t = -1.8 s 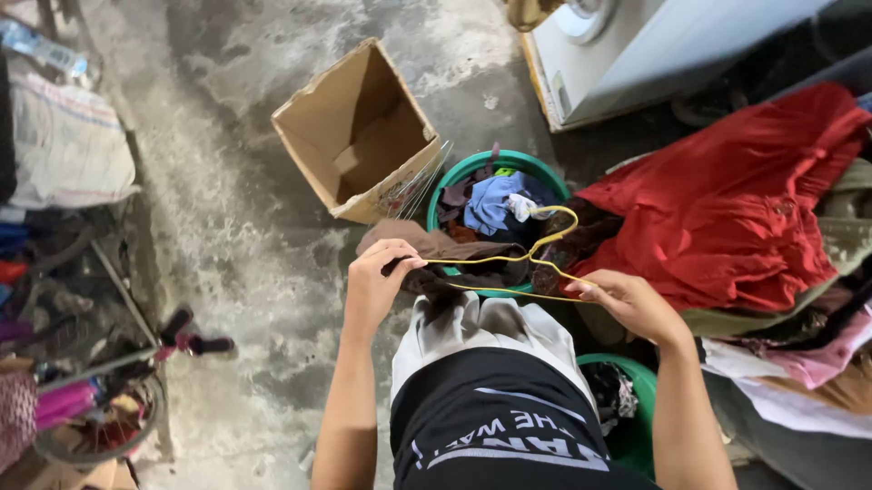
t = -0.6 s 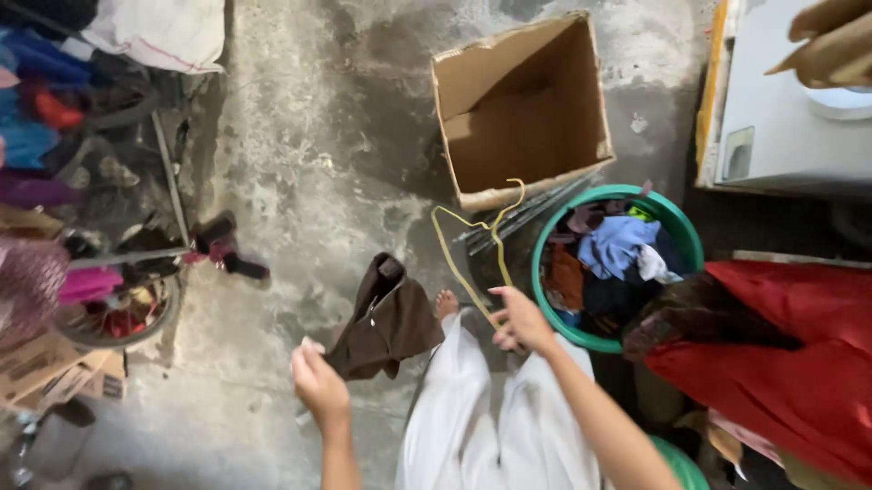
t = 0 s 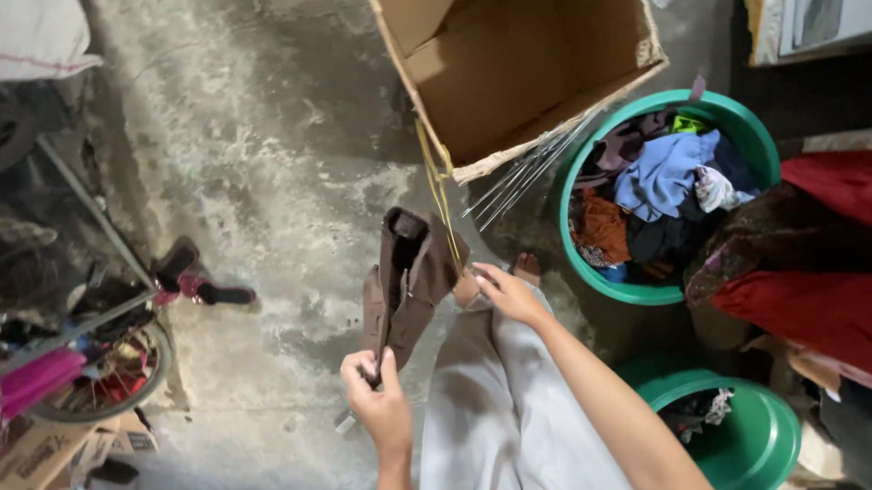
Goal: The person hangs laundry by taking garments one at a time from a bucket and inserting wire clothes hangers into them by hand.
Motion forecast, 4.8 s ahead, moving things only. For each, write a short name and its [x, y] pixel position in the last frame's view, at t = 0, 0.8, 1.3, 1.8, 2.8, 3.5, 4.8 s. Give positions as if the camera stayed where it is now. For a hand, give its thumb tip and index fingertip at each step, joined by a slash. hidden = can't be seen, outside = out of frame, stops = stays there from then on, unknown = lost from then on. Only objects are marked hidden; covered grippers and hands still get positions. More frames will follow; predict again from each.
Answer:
brown shorts: [406, 283] [478, 252] [481, 273] outside outside outside outside
yellow wire hanger: [439, 197] hidden hidden [576, 429] stops
silver wire hanger: hidden [544, 171] [598, 168] [837, 364] outside outside hidden
left hand: [387, 354]/[376, 366] [470, 312]/[457, 329] [471, 347]/[460, 356] outside outside unknown
right hand: [481, 280]/[477, 265] [550, 162]/[554, 156] [582, 209]/[587, 202] [709, 465]/[767, 389] outside outside outside

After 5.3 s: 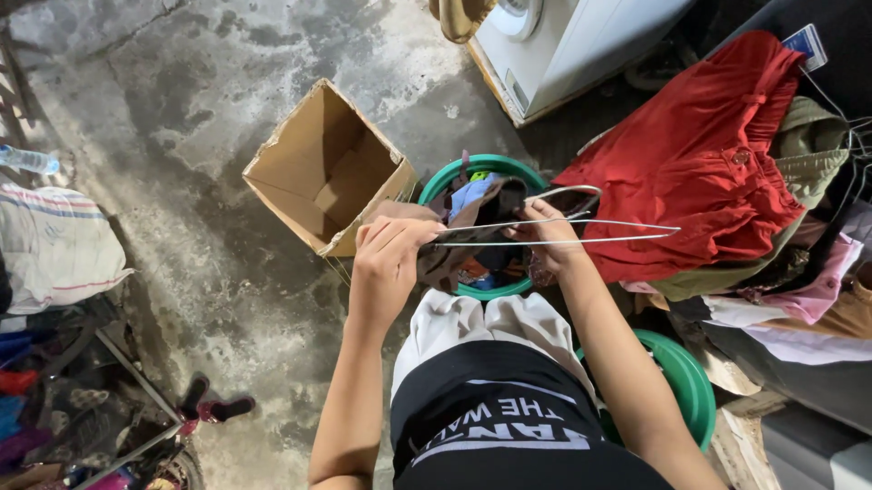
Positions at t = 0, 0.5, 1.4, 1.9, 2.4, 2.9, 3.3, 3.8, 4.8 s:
brown shorts: [470, 229] [470, 255] [481, 255] [485, 249] [470, 253] [465, 255] [466, 248] [470, 251] [440, 226]
silver wire hanger: [559, 229] [522, 192] [497, 222] [496, 234] [474, 234] [469, 228] [468, 224] [484, 221] [519, 261]
left hand: [416, 235]/[432, 231] [383, 225]/[394, 221] [375, 232]/[390, 230] [371, 236]/[385, 232] [354, 226]/[372, 217] [344, 218]/[362, 215] [350, 233]/[373, 220] [366, 234]/[382, 231] [413, 238]/[410, 223]
right hand: [522, 201]/[519, 207] [551, 227]/[547, 220] [592, 244]/[585, 231] [641, 225]/[604, 239] [630, 261]/[592, 272] [607, 270]/[576, 249] [585, 264]/[567, 268] [645, 235]/[595, 251] [582, 292]/[579, 281]

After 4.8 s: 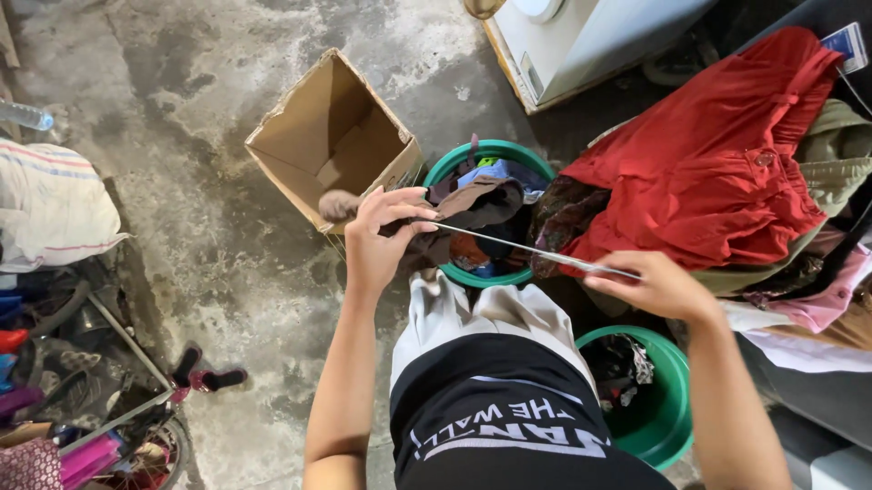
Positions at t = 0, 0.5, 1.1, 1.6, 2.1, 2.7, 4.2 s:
brown shorts: [456, 211] [485, 228] [528, 229] [536, 241] [525, 236] [497, 218] [513, 210]
silver wire hanger: [534, 252] [607, 175] [680, 166] [748, 169] [710, 133] [610, 142] [575, 172]
left hand: [428, 221]/[425, 206] [470, 239]/[474, 217] [488, 244]/[464, 198] [482, 182]/[479, 196] [458, 216]/[467, 180] [480, 199]/[493, 189] [481, 222]/[479, 193]
right hand: [595, 287]/[592, 275] [537, 270]/[550, 227] [551, 233]/[555, 223] [599, 232]/[604, 220] [597, 228]/[598, 216] [531, 235]/[539, 222] [548, 276]/[551, 272]

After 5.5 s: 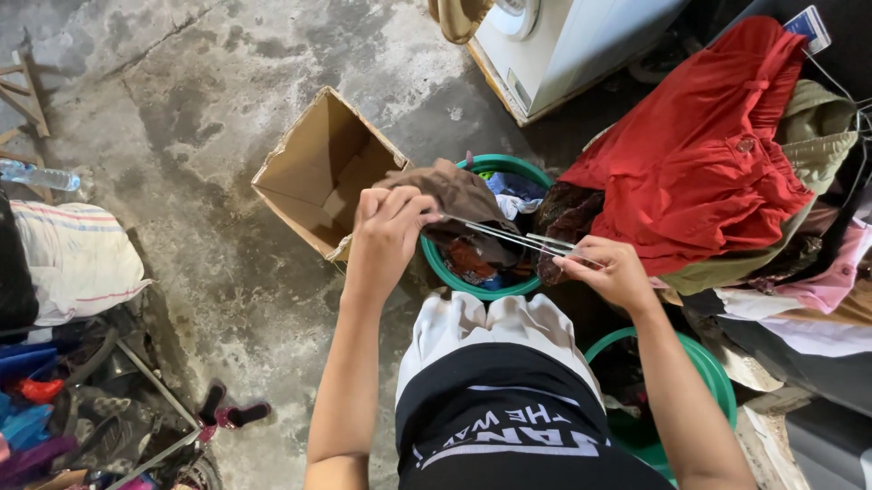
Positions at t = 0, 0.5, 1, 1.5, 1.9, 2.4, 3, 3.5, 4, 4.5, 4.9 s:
brown shorts: [456, 207] [425, 255] [435, 231] [484, 248] [486, 247] [481, 239] [491, 248] [500, 222] [512, 246] [518, 254] [525, 243]
silver wire hanger: [518, 238] [532, 223] [524, 172] [489, 203] [483, 219] [475, 206] [490, 212] [521, 248] [526, 231] [526, 220] [540, 201]
left hand: [432, 215]/[432, 198] [393, 214]/[407, 200] [370, 219]/[379, 206] [360, 229]/[371, 218] [360, 237]/[376, 221] [362, 229]/[377, 215] [370, 238]/[384, 221] [402, 244]/[426, 227] [410, 239]/[433, 220] [424, 239]/[439, 236] [430, 224]/[436, 205]
right hand: [561, 263]/[560, 260] [578, 246]/[616, 257] [494, 235]/[489, 229] [590, 223]/[577, 204] [655, 210]/[603, 217] [608, 227]/[586, 228] [629, 234]/[602, 230] [631, 239]/[621, 235] [643, 242]/[632, 236] [624, 226]/[631, 210] [609, 220]/[605, 213]

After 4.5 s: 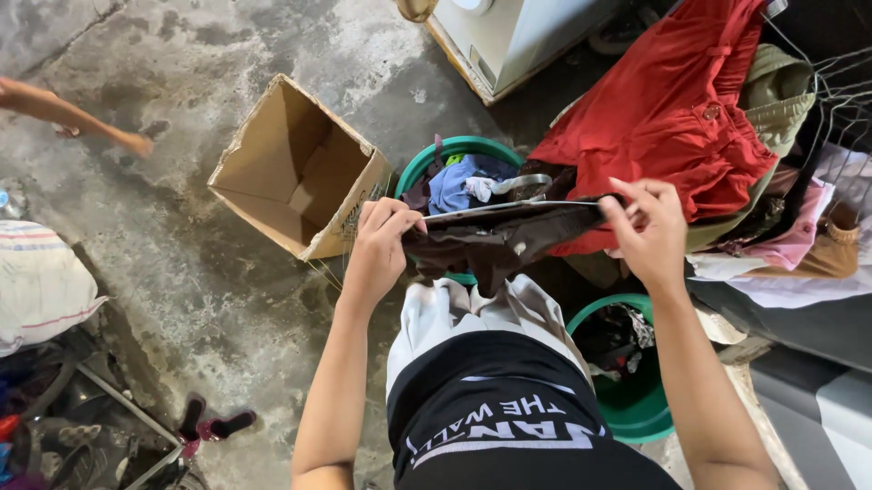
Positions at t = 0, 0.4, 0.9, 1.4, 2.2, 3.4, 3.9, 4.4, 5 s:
brown shorts: [501, 238] [508, 225] [508, 231] [494, 209] [511, 201] [696, 73] [669, 89] [564, 135] [564, 135]
silver wire hanger: [507, 203] [518, 183] [514, 171] [531, 150] [605, 151] [842, 36] [858, 21] [858, 21] hidden
left hand: [404, 231]/[419, 227] [408, 214]/[413, 194] [415, 204]/[413, 190] [418, 185]/[411, 161] [369, 189]/[370, 177] [797, 85]/[819, 32] [760, 109]/[775, 79] [534, 197]/[521, 166] [449, 240]/[454, 241]
right hand: [605, 201]/[611, 184] [590, 196]/[586, 189] [592, 194]/[583, 176] [589, 164]/[592, 162] [635, 209]/[630, 204] [805, 104]/[788, 108] [781, 117]/[806, 95] [633, 169]/[641, 139] [489, 241]/[490, 232]

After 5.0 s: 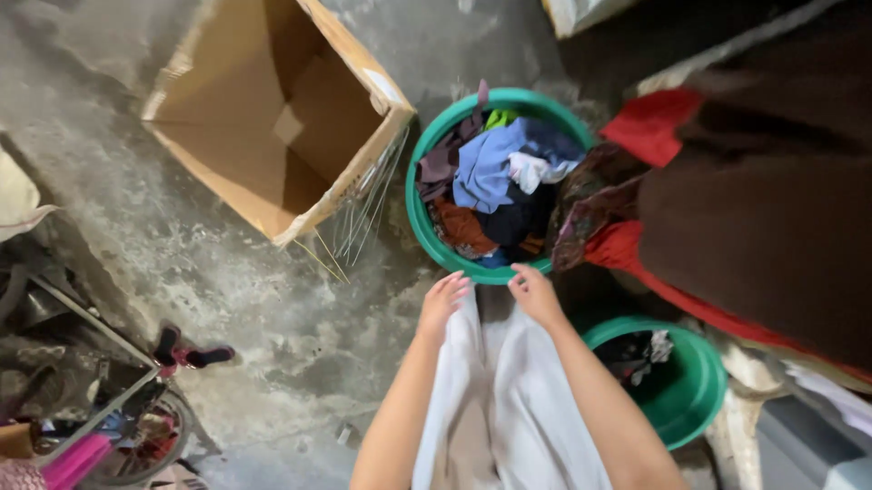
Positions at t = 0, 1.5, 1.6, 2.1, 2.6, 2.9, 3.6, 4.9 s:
yellow wire hanger: [324, 259] [324, 259] [324, 259] [324, 259] [324, 259] [324, 259] [324, 259] [258, 231]
small white patterned cloth: [534, 170] [529, 186] [527, 195] [563, 174] [551, 199] stops
light blue shorts: [490, 163] [490, 163] [490, 163] [490, 163] [491, 156] [476, 171] [460, 214] [427, 203]
left hand: [455, 277]/[462, 270] [483, 207]/[472, 180] [478, 206]/[463, 182] [479, 207]/[466, 181] [473, 195]/[453, 178] [447, 199]/[441, 188] [422, 249]/[405, 241] [385, 289]/[378, 278]
right hand: [507, 280]/[509, 262] [496, 202]/[510, 164] [499, 216]/[500, 200] [532, 185]/[543, 174] [477, 206]/[473, 196] [473, 221]/[474, 209] [496, 209]/[500, 192] [262, 236]/[269, 252]

